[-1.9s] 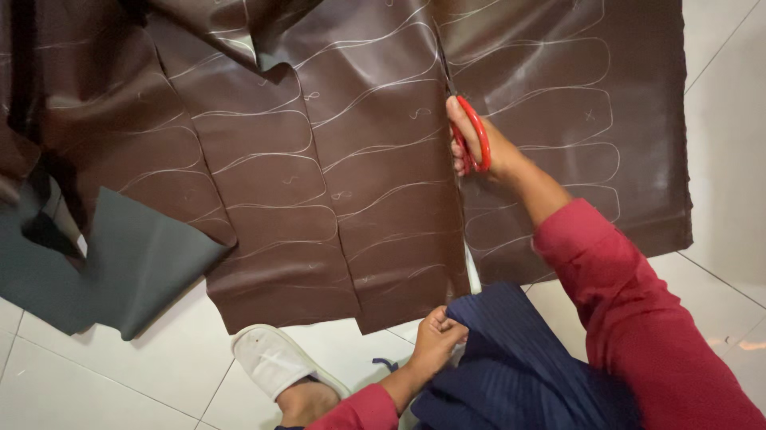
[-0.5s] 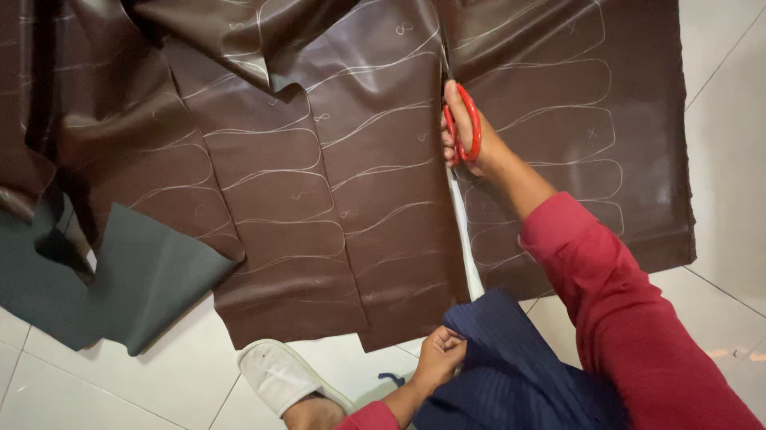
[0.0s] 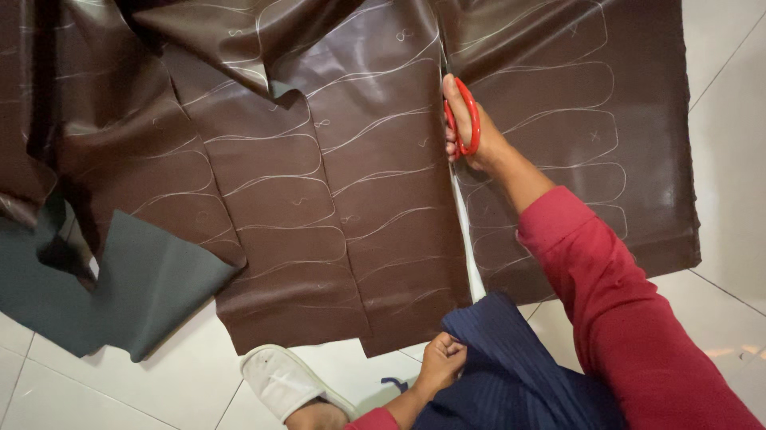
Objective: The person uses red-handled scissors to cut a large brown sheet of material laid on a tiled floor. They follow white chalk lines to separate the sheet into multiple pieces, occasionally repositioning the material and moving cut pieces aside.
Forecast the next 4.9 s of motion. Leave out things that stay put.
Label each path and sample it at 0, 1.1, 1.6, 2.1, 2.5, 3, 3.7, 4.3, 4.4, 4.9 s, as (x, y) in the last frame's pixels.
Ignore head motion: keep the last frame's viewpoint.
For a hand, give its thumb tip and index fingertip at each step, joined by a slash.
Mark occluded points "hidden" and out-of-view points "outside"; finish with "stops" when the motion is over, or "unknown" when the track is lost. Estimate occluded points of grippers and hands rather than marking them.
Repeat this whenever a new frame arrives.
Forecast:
red-handled scissors: (454, 91) (627, 156) (566, 241) (531, 337) (731, 380) (523, 222) (545, 263) (445, 144) (350, 233) (291, 310)
large brown chalk-marked sheet: (357, 161) (360, 114) (329, 129) (355, 132) (377, 109) (340, 117) (313, 136) (247, 90) (246, 103) (205, 123)
left hand: (470, 348)/(464, 343) (527, 236)/(521, 177) (421, 205)/(438, 149) (481, 269)/(483, 265) (603, 366)/(618, 359) (276, 269)/(227, 220) (320, 426)/(333, 406) (86, 238)/(83, 225) (87, 298)/(84, 267) (101, 320)/(77, 294)
right hand: (450, 72)/(446, 118) (598, 166)/(635, 170) (548, 263)/(567, 256) (501, 368)/(512, 372) (685, 342)/(685, 356) (494, 241)/(526, 205) (550, 266)/(542, 263) (459, 172)/(455, 127) (365, 253)/(346, 208) (297, 310)/(291, 296)

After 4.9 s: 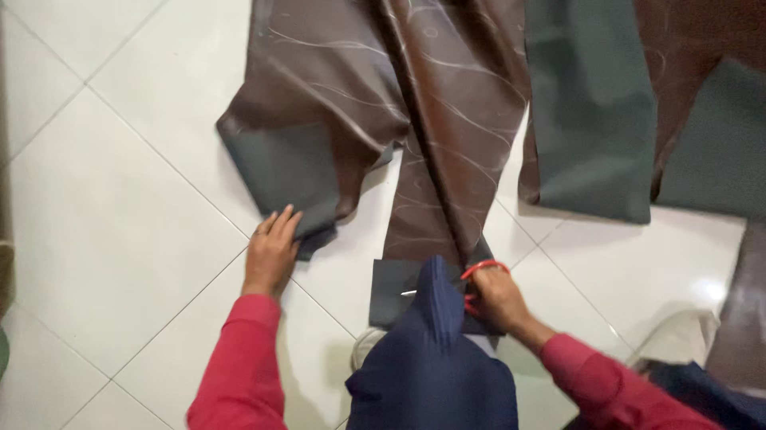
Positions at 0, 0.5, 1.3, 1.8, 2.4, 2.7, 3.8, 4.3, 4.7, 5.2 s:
red-handled scissors: (467, 287) (575, 211) (598, 307) (739, 168) (515, 124) (530, 142) (547, 416) (480, 177) (474, 219) (654, 357)
large brown chalk-marked sheet: (503, 107) (485, 122) (527, 152) (584, 127) (493, 77) (491, 100) (474, 144) (474, 144) (462, 151) (440, 197)
left hand: (300, 243)/(297, 212) (257, 341)/(246, 329) (389, 399)/(388, 399) (303, 107)/(322, 71) (226, 137)/(194, 133) (226, 193)/(216, 196) (300, 181)/(268, 141) (314, 146)/(281, 105) (330, 201)/(308, 155) (361, 354)/(361, 327)
right hand: (470, 288)/(473, 274) (568, 228)/(598, 187) (592, 315)/(584, 299) (713, 196)/(728, 191) (516, 146)/(537, 125) (528, 154)/(542, 139) (560, 419)/(555, 394) (469, 186)/(510, 159) (484, 220)/(494, 200) (630, 380)/(646, 362)

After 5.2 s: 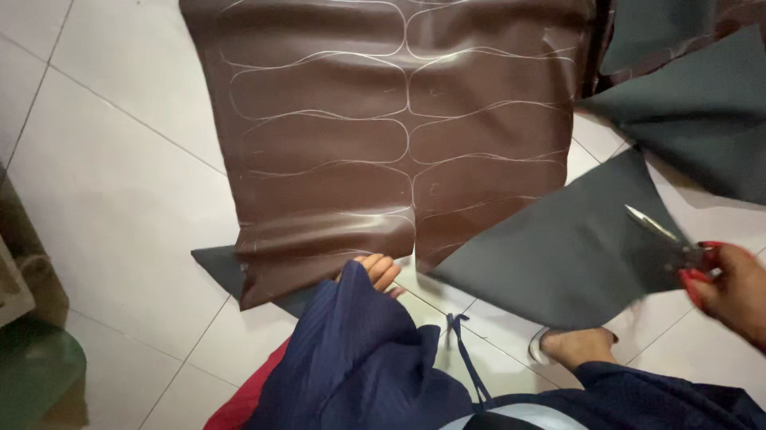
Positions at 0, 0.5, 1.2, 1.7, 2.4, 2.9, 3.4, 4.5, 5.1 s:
red-handled scissors: (689, 253) (446, 284) (431, 249) (426, 248) (426, 228) (428, 222) (426, 197) (426, 177) (427, 165)
left hand: (401, 286)/(398, 262) (402, 253)/(407, 225) (409, 261)/(411, 230) (407, 260)/(409, 228) (403, 261)/(405, 230) (401, 262)/(403, 230) (396, 262)/(398, 232) stops
right hand: (664, 277)/(681, 258) (448, 290)/(438, 307) (428, 252)/(421, 273) (423, 248)/(415, 272) (424, 230)/(413, 256) (423, 222)/(418, 249) (424, 199)/(412, 225) (424, 178)/(415, 209) (423, 166)/(414, 195)

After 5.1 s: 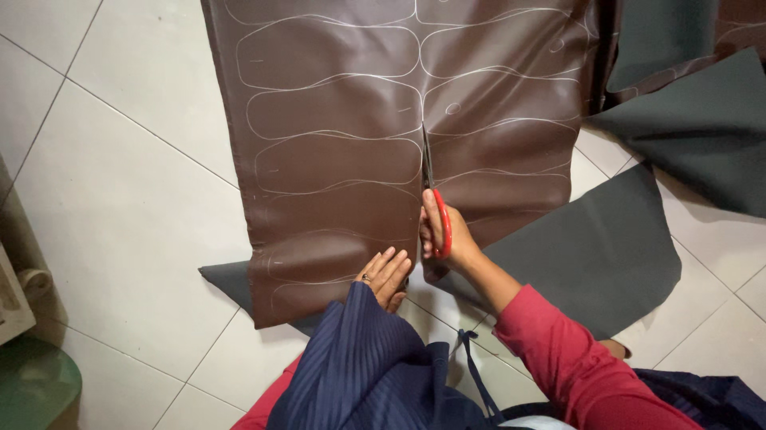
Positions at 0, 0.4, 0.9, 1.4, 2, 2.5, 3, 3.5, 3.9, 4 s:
red-handled scissors: (432, 191) (432, 169) (433, 169) (432, 143) (434, 115) (434, 103) (433, 98) (436, 71) (437, 69) (436, 60)
right hand: (428, 192)/(422, 221) (430, 170)/(421, 201) (429, 170)/(422, 200) (427, 143)/(421, 177) (428, 113)/(424, 150) (428, 100)/(420, 140) (426, 97)/(422, 137) (430, 70)/(427, 110) (432, 66)/(430, 107) (431, 58)/(426, 100)

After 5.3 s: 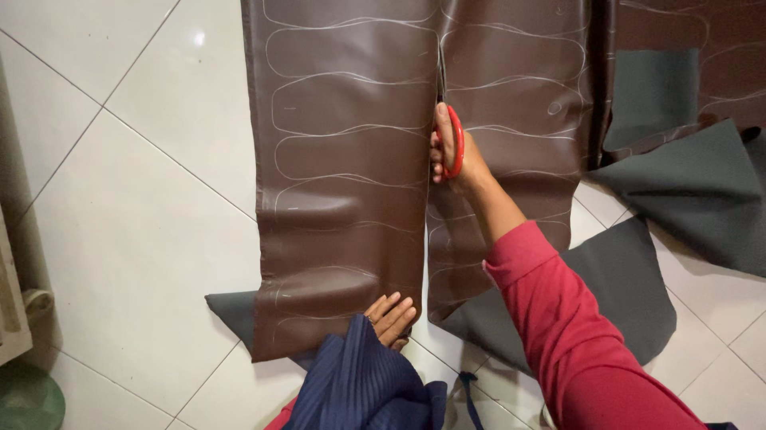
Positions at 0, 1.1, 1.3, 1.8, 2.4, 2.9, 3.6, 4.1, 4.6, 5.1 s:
red-handled scissors: (446, 107) (447, 66) (449, 66) (449, 50) (449, 141) (683, 134) (740, 284) (688, 249) (675, 154) (678, 226)
large brown chalk-marked sheet: (479, 183) (479, 183) (479, 183) (479, 183) (490, 144) (513, 149) (522, 147) (528, 136) (541, 147) (541, 147)
left hand: (408, 340)/(410, 309) (406, 339)/(411, 309) (405, 339)/(410, 308) (406, 338)/(411, 309) (355, 276)/(362, 254) (430, 248)/(445, 224) (447, 278)/(483, 234) (419, 268)/(447, 236) (506, 309)/(499, 252) (503, 313)/(512, 292)
right hand: (442, 104)/(437, 143) (441, 62)/(438, 107) (443, 61)/(438, 105) (445, 42)/(441, 88) (443, 142)/(449, 168) (665, 149)/(705, 134) (702, 291)/(728, 300) (673, 245)/(693, 253) (651, 156)/(694, 141) (659, 222)/(689, 219)

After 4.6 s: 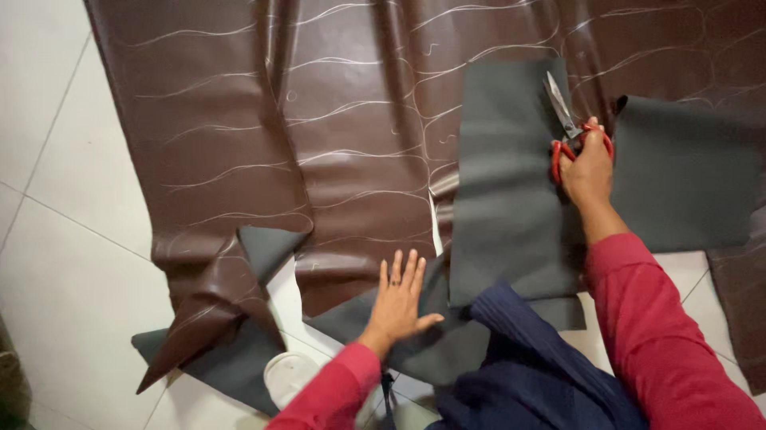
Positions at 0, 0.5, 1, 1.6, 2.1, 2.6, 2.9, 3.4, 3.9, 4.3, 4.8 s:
red-handled scissors: (573, 131) (602, 201) (548, 197) (715, 365) (461, 286) (457, 269) (449, 231) (443, 227) stops
large brown chalk-marked sheet: (413, 149) (413, 149) (429, 166) (432, 158) (428, 160) (427, 174) stops
left hand: (437, 313)/(423, 259) (434, 318)/(441, 296) (344, 331)/(351, 327) (238, 258)/(236, 217) (416, 224)/(402, 207) (433, 249)/(424, 236) (429, 253)/(420, 230) (430, 254)/(426, 233) (430, 255)/(427, 235) stops
right hand: (551, 138)/(589, 115) (581, 200)/(612, 192) (559, 204)/(569, 200) (698, 343)/(714, 358) (467, 305)/(463, 308) (458, 269)/(439, 289) (453, 231)/(436, 255) (443, 222)/(430, 249) (446, 227)/(435, 254) stops

